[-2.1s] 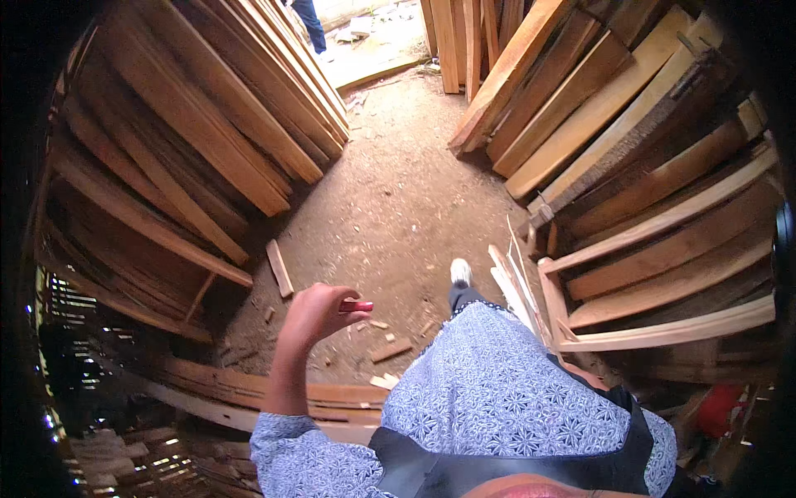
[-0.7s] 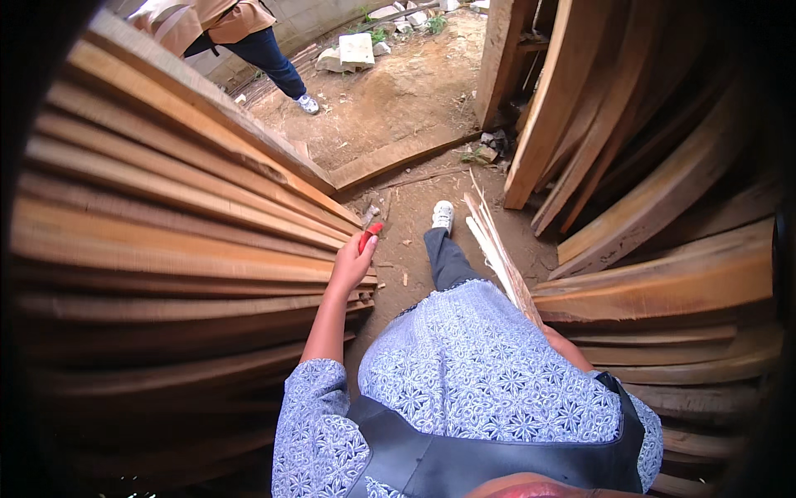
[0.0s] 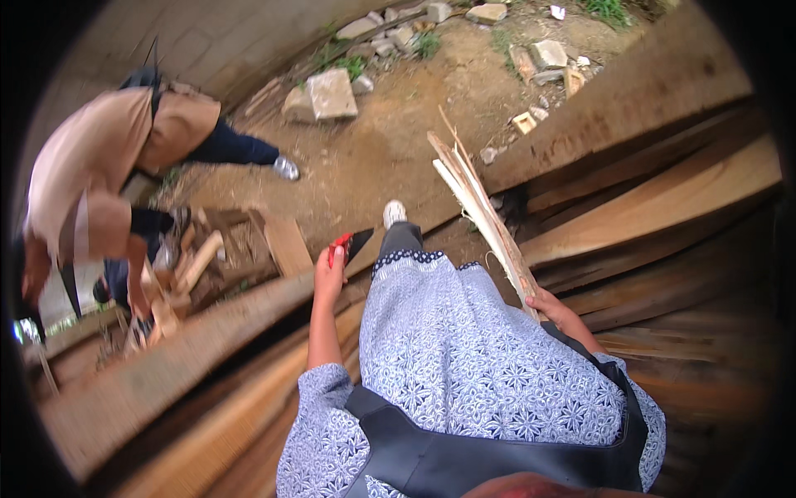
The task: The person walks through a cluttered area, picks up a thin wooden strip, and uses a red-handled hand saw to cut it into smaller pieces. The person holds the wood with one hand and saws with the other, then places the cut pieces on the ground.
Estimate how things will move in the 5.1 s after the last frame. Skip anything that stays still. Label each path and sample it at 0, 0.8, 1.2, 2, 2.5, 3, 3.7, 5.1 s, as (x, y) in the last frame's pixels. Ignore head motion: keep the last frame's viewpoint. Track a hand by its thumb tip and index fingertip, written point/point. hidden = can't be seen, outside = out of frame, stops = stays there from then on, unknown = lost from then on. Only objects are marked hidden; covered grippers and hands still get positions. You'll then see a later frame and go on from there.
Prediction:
red-handled hand saw: (348, 245) outside outside outside outside outside outside outside
bundle of thin pale wooden strips: (488, 218) (512, 125) (522, 96) (548, 61) (569, 50) (573, 48) (584, 46) hidden
wide wooden strip with splintered tip: hidden hidden hidden hidden outside outside (601, 7) hidden
left hand: (339, 241)/(343, 245) outside outside outside outside outside outside outside
right hand: (524, 292)/(520, 284) (541, 53)/(538, 67) (539, 17)/(541, 33) outside outside outside/(597, 5) (585, 1)/(601, 16) outside

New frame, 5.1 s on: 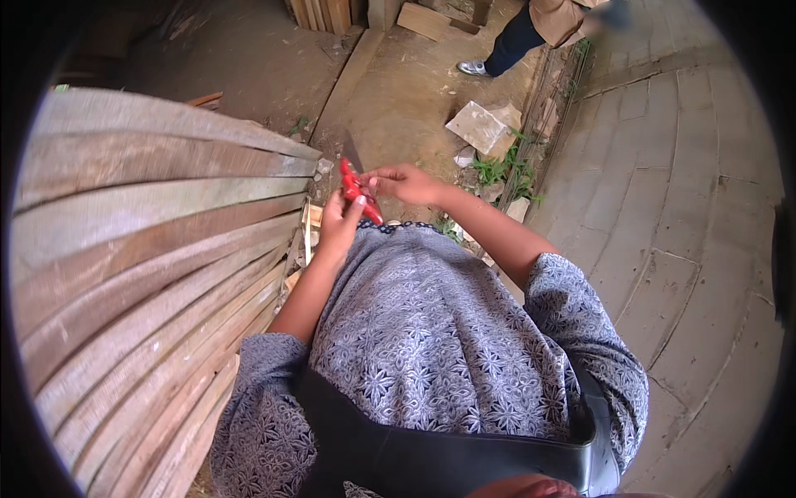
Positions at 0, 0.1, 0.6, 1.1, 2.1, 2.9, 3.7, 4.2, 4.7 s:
red-handled hand saw: (354, 182) (344, 149) (318, 83) (313, 69) (321, 70) (342, 70) (356, 147) (480, 311) (450, 401)
small wooden stool: (425, 22) (425, 22) (425, 22) (425, 22) (424, 27) (413, 33) (383, 62) (354, 169) (352, 287)
left hand: (362, 197)/(363, 187) (350, 160)/(351, 152) (319, 82)/(320, 86) (308, 73)/(309, 81) (318, 73)/(318, 76) (337, 73)/(339, 76) (373, 144)/(370, 153) (481, 300)/(485, 304) (465, 400)/(467, 397)
right hand: (372, 184)/(362, 185) (388, 139)/(379, 142) (402, 36)/(400, 42) (422, 43)/(418, 48) (435, 31)/(440, 25) (425, 40)/(427, 37) (391, 48)/(380, 44) (343, 153)/(339, 154) (342, 272)/(337, 273)

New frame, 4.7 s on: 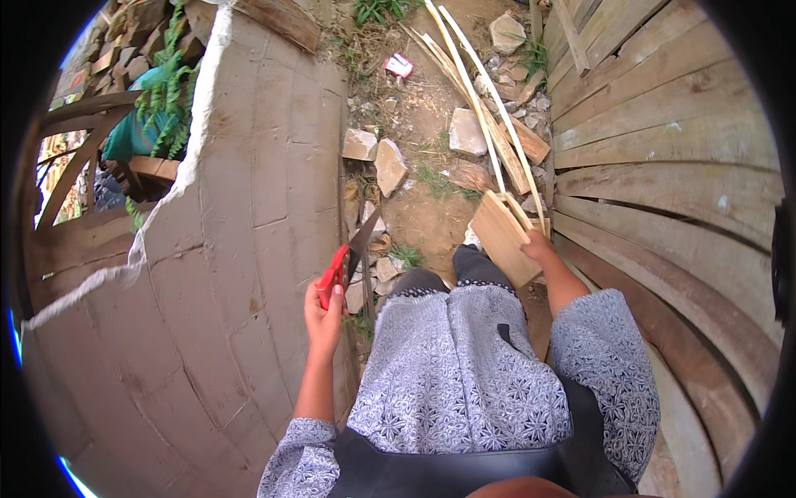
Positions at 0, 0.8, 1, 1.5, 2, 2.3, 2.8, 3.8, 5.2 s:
red-handled hand saw: (348, 258) (413, 41) (432, 38) (485, 63) (519, 80) (515, 99) (513, 115) (509, 121) (545, 124)
wide wooden strip with splintered tip: (476, 106) (476, 106) (476, 106) (476, 106) (476, 106) (476, 106) (476, 106) (476, 106) (513, 124)
small wooden stool: (505, 237) (486, 138) (465, 151) (441, 190) (466, 183) stops
left hand: (336, 284)/(334, 278) (403, 32)/(402, 34) (424, 30)/(423, 30) (479, 55)/(479, 53) (521, 67)/(524, 68) (527, 84)/(527, 87) (517, 120)/(524, 116) (481, 85)/(485, 79) (507, 104)/(514, 106)
right hand: (520, 248)/(525, 239) (499, 152)/(500, 147) (480, 160)/(476, 157) (451, 196)/(452, 193) (469, 159)/(468, 165) (523, 124)/(526, 131) (528, 102)/(524, 111) (534, 110)/(533, 115) (566, 126)/(563, 127)

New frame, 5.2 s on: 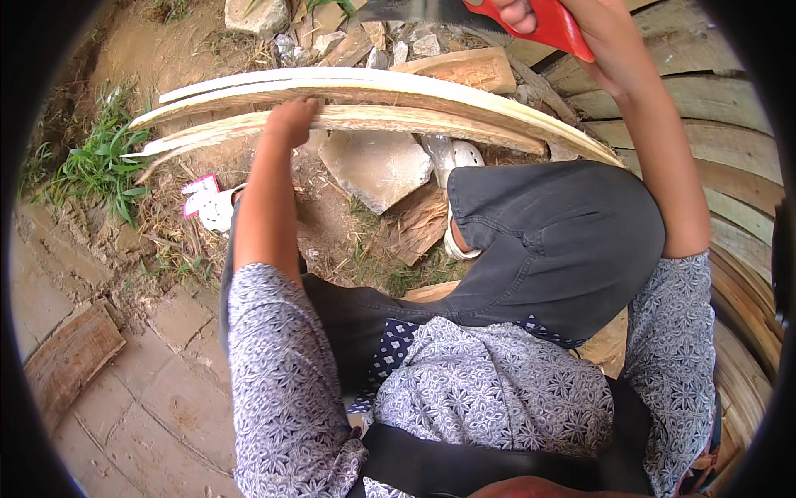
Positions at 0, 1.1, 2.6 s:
red-handled hand saw: (510, 17) (703, 343) (521, 339)
wide wooden strip with splintered tip: (348, 120) (46, 341) hidden
left hand: (299, 121)/(311, 107) (83, 271)/(70, 238) unknown
right hand: outside (668, 75)/(589, 39) unknown

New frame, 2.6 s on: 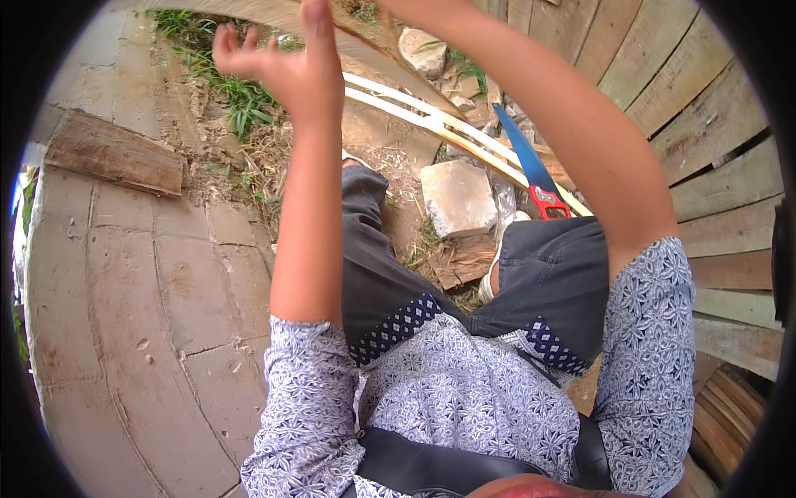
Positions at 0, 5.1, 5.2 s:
wide wooden strip with splintered tip: (292, 20) hidden (321, 102)
right hand: outside (561, 201)/(554, 203) (540, 186)/(534, 177)

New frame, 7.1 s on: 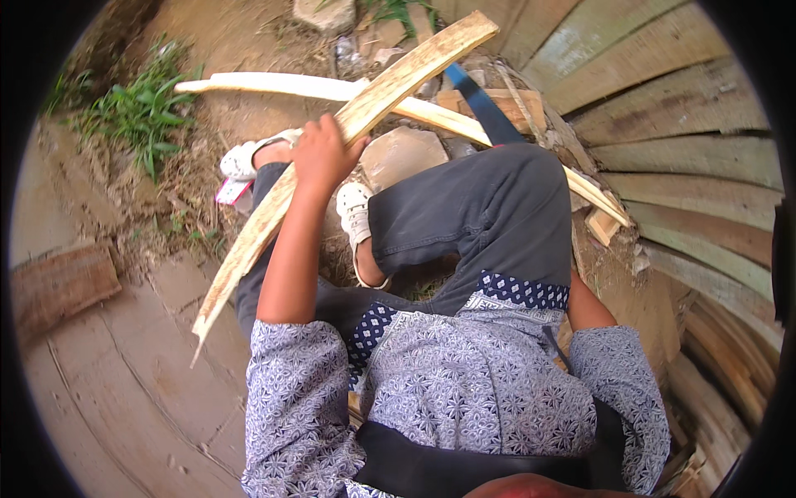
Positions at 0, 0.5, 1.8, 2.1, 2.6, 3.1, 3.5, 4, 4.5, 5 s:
red-handled hand saw: (485, 110) (485, 110) (620, 181) (681, 227) (687, 298) (647, 319) (630, 293) (527, 239) (659, 171) (587, 241)
wide wooden strip with splintered tip: (317, 156) (283, 149) (267, 75) (270, 100) (236, 119) (155, 129) (152, 258) (181, 206) (257, 90) (399, 72)
left hand: (363, 141)/(331, 127) (331, 139)/(309, 119) (291, 89)/(265, 54) (297, 112)/(284, 63) (287, 109)/(292, 65) (226, 112)/(234, 62) (272, 169)/(244, 136) (238, 181)/(224, 140) (264, 117)/(287, 62) (408, 112)/(454, 78)
right hand: (535, 220)/(537, 212) (527, 206)/(531, 197) (653, 226)/(643, 227) (694, 276)/(680, 278) (689, 333)/(674, 331) (673, 349)/(654, 345) (661, 326)/(640, 323) (616, 287)/(590, 290) (709, 219)/(685, 217) (617, 252)/(594, 258)

